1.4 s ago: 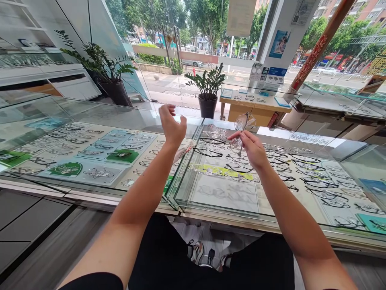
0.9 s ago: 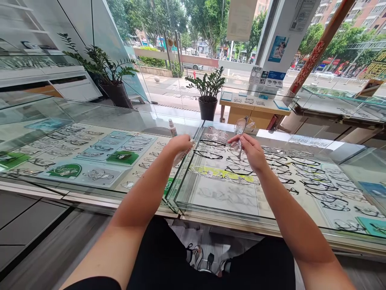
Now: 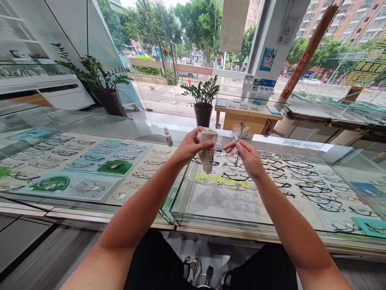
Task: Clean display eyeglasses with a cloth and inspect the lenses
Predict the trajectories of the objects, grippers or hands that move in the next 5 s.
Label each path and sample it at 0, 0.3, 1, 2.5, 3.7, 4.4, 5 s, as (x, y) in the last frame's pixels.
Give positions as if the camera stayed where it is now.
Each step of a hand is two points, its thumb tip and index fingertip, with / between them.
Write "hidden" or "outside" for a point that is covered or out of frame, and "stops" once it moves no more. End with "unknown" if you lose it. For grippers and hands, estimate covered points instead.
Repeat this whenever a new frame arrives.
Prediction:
beige cleaning cloth: (207, 150) (214, 158) (216, 159) (217, 158) (208, 161) (214, 166) (223, 168)
left hand: (215, 142)/(206, 139) (220, 146)/(216, 147) (223, 147)/(211, 149) (219, 142)/(211, 145) (220, 144)/(217, 146) (230, 153)/(221, 151) (232, 153)/(228, 158)

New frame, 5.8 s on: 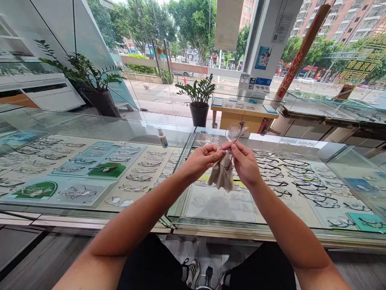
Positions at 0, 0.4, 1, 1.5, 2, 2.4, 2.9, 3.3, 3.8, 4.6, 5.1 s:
beige cleaning cloth: (222, 172) (218, 170) (221, 169) (220, 166) (220, 164) (220, 165) (218, 164) (217, 163) (218, 168) stops
left hand: (224, 152)/(221, 155) (223, 151)/(214, 150) (226, 152)/(226, 160) (228, 156)/(229, 159) (230, 159)/(229, 163) (230, 162)/(227, 160) (230, 159)/(226, 158) (227, 154)/(223, 158) (224, 150)/(220, 164) (224, 152)/(227, 160) (229, 162)/(227, 161)
right hand: (232, 145)/(222, 152) (229, 146)/(220, 153) (229, 145)/(221, 153) (230, 142)/(223, 148) (232, 142)/(227, 148) (230, 143)/(224, 148) (228, 145)/(217, 148) (228, 149)/(213, 150) (227, 149)/(216, 149) (226, 149)/(214, 150) (225, 149)/(213, 153)

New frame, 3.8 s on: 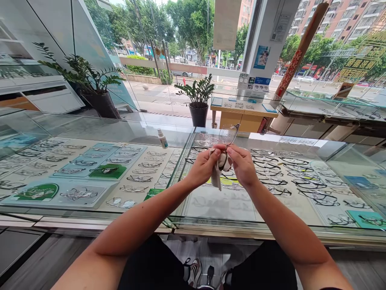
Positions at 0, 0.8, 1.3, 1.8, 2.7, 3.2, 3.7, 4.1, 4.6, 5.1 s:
beige cleaning cloth: (218, 168) (217, 169) (217, 169) (223, 164) (211, 151) (206, 150) (211, 155) (218, 156) (230, 146) (212, 143)
thin-framed eyeglasses: (227, 146) (228, 146) (227, 145) (234, 140) (222, 151) (222, 147) (219, 151) (225, 147) (241, 134) (241, 137)
left hand: (223, 150)/(220, 164) (223, 152)/(227, 159) (228, 161)/(227, 160) (223, 151)/(230, 157) (205, 131)/(212, 134) (199, 129)/(209, 134) (206, 132)/(218, 136) (215, 138)/(223, 144) (223, 151)/(222, 155) (208, 136)/(203, 141)
right hand: (227, 148)/(216, 149) (225, 148)/(214, 150) (224, 149)/(212, 153) (234, 138)/(224, 143) (221, 150)/(214, 159) (223, 148)/(215, 156) (220, 151)/(211, 157) (226, 145)/(217, 149) (244, 133)/(236, 135) (240, 137)/(233, 141)

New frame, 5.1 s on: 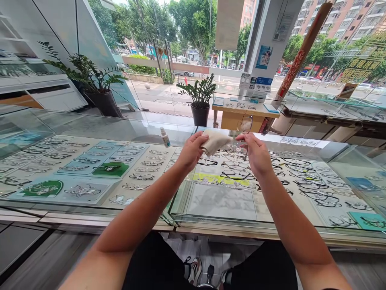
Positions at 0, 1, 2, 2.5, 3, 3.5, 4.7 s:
beige cleaning cloth: (215, 142) (220, 146) (223, 149) (221, 147) (215, 150) (220, 147) (225, 163)
thin-framed eyeglasses: (243, 137) (223, 153) (223, 154) (222, 154) (221, 153) (228, 148) (231, 143)
left hand: (211, 136)/(206, 140) (221, 144)/(220, 144) (224, 145)/(220, 152) (217, 143)/(218, 151) (223, 148)/(217, 150) (214, 138)/(218, 147) (234, 163)/(231, 158)
right hand: (242, 136)/(235, 141) (221, 152)/(215, 163) (220, 156)/(216, 168) (224, 152)/(221, 162) (219, 156)/(216, 167) (230, 147)/(227, 158) (230, 143)/(225, 149)

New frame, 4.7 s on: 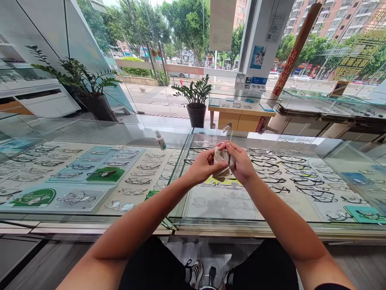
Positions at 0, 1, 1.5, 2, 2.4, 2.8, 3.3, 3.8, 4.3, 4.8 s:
beige cleaning cloth: (221, 164) (192, 147) (171, 162) (163, 158) (163, 158) (163, 158) hidden hidden hidden hidden
thin-framed eyeglasses: (226, 143) (233, 137) (229, 141) (219, 147) (218, 146) (215, 141) (228, 81) (227, 90) (231, 89) (232, 88)
left hand: (230, 164)/(227, 159) (190, 126)/(188, 138) (180, 147)/(176, 142) (219, 155)/(210, 128) (218, 155)/(210, 135) (210, 147)/(193, 127) (213, 99)/(172, 57) (219, 102)/(181, 66) (221, 105)/(197, 75) (219, 102)/(198, 80)
right hand: (226, 144)/(221, 150) (237, 137)/(235, 144) (233, 141)/(232, 149) (225, 149)/(226, 159) (233, 142)/(230, 143) (252, 128)/(249, 139) (239, 117)/(265, 69) (243, 113)/(266, 77) (245, 107)/(263, 79) (249, 105)/(265, 76)

